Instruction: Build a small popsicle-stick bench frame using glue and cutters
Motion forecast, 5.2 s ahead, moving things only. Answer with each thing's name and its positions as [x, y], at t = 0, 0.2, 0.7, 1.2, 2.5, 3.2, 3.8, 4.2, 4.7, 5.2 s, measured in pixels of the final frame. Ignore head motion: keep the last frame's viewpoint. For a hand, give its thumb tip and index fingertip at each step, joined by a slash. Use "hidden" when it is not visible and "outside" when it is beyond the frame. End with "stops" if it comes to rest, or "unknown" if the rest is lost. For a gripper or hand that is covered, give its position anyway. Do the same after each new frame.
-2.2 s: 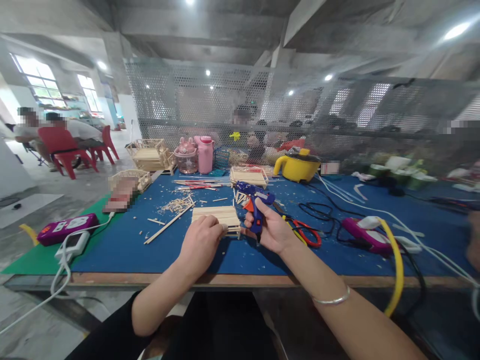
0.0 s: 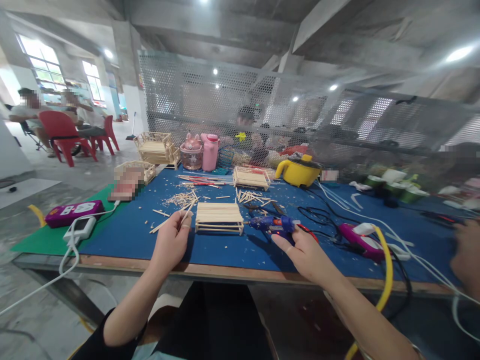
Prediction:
blue hot glue gun: [276, 226] [275, 226] [258, 216] [224, 223] [285, 185] [253, 173] [257, 176] stops
thin wooden stick: [186, 212] [186, 212] [172, 204] hidden [176, 207] [209, 217] [236, 244] [236, 239] [228, 224] [219, 224]
left hand: [192, 217]/[194, 218] [192, 217]/[194, 218] [176, 211]/[181, 211] unknown
right hand: [272, 233]/[265, 223] [271, 233]/[264, 222] [254, 225]/[248, 224] [224, 231]/[219, 221] [287, 192]/[286, 183] [253, 175]/[253, 169] [252, 248]/[246, 243] [255, 241]/[251, 243] [252, 225]/[250, 228] [243, 222]/[241, 225]

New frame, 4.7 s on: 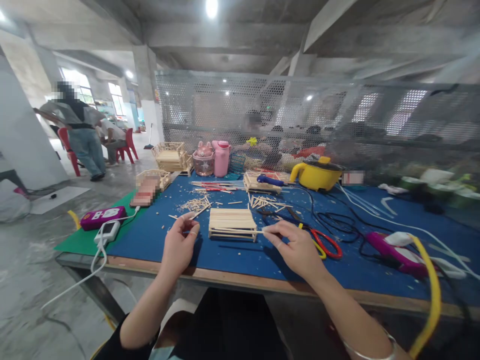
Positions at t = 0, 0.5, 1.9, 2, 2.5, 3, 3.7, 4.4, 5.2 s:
thin wooden stick: [240, 231] [231, 230] [232, 231] [233, 231] [233, 231] [242, 233] [242, 235] [242, 236] [229, 234]
left hand: [198, 224]/[194, 214] [201, 229]/[198, 215] [205, 236]/[209, 223] [205, 236]/[209, 223] [208, 233]/[210, 220] [235, 232]/[237, 237] [238, 233]/[237, 237] [238, 230]/[244, 213] [199, 230]/[195, 214]
right hand: [265, 232]/[263, 235] [256, 229]/[253, 232] [258, 233]/[256, 235] [258, 231]/[257, 232] [263, 240]/[260, 228] [252, 243]/[253, 245] stops

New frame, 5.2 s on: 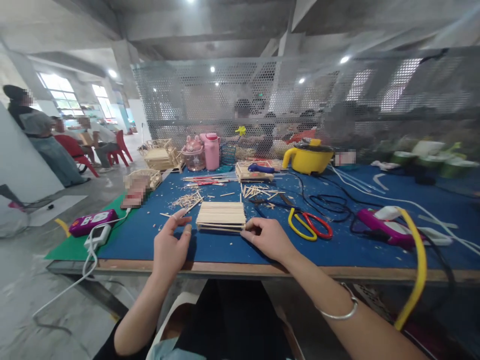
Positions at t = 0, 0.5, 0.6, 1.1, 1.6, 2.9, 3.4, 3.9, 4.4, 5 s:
thin wooden stick: [179, 217] [179, 217] [179, 217] [179, 217] [181, 212] [227, 222] [226, 224] [219, 225] stops
left hand: [189, 224]/[184, 209] [198, 219]/[190, 206] [199, 220]/[191, 207] [164, 212]/[164, 211] [165, 216]/[169, 221] [210, 222]/[219, 221] [209, 220]/[214, 215] [196, 223]/[195, 213] [196, 221]/[200, 220] [199, 220]/[201, 219]
right hand: [243, 232]/[245, 235] [243, 228]/[244, 235] [243, 228]/[244, 235] [242, 228]/[245, 234] [245, 228]/[250, 235] [247, 224]/[244, 228] [245, 225]/[241, 227] [243, 230]/[244, 226] [245, 229]/[242, 221] [244, 224]/[240, 227]

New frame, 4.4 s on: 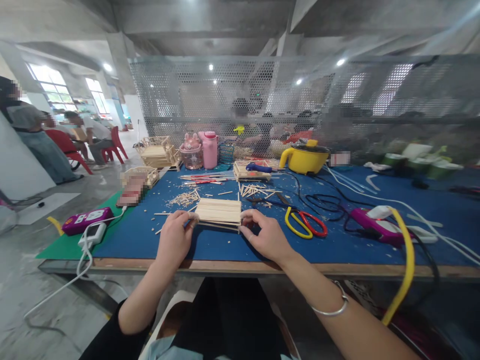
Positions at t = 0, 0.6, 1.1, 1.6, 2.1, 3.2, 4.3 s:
left hand: [194, 219]/[198, 218] [198, 218]/[200, 217] [199, 220]/[194, 209] [199, 216]/[197, 214] [199, 215]/[197, 217] [197, 217]/[199, 215] [190, 217]/[191, 226]
right hand: [243, 228]/[240, 220] [242, 223]/[238, 225] [237, 220]/[242, 220] [238, 220]/[243, 222] [237, 220]/[243, 221] [239, 220]/[243, 219] [275, 201]/[271, 202]

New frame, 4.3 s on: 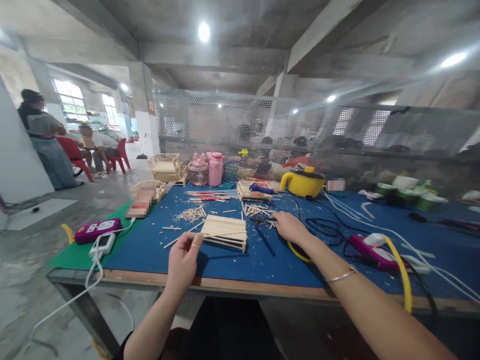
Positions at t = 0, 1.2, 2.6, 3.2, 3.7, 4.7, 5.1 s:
thin wooden stick: [221, 235] [237, 218] [243, 224] [242, 225] [241, 226] [201, 221] [202, 224]
dark blue-handled cutters: [263, 234] [262, 226] [267, 227] [265, 228] [267, 230] [367, 256] [262, 219]
left hand: [201, 233]/[200, 242] [220, 220]/[218, 230] [225, 230]/[221, 241] [224, 231]/[222, 241] [223, 231]/[223, 236] [191, 222]/[192, 231] [202, 233]/[203, 236]
right hand: [277, 222]/[273, 222] [263, 231]/[256, 235] [266, 247]/[257, 233] [267, 250]/[254, 232] [269, 248]/[259, 235] [319, 236]/[302, 232] [254, 223]/[267, 212]

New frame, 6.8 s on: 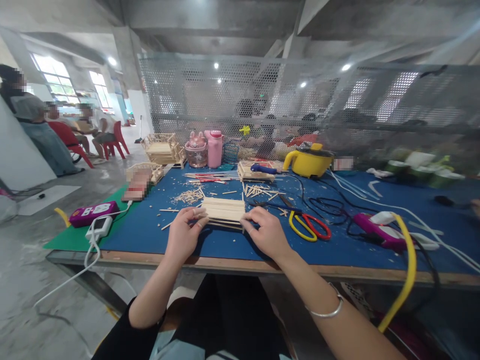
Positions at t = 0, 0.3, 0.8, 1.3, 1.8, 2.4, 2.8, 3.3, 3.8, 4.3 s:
thin wooden stick: [224, 220] [224, 220] [224, 220] [223, 219] [223, 220] [223, 221] [239, 221] stops
left hand: [207, 217]/[207, 212] [207, 217]/[209, 217] [207, 218]/[209, 217] [206, 215]/[196, 205] [207, 216]/[198, 206] [205, 215]/[201, 210] [238, 240]/[240, 220] [220, 228]/[237, 220] [221, 228]/[238, 219] [222, 225]/[237, 219]
right hand: [243, 220]/[241, 223] [245, 221]/[241, 224] [246, 221]/[246, 223] [244, 221]/[248, 221] [244, 222]/[249, 222] [245, 221]/[248, 222] [246, 220]/[250, 221] [277, 177]/[276, 172] [266, 173]/[265, 167] [267, 179]/[266, 172]

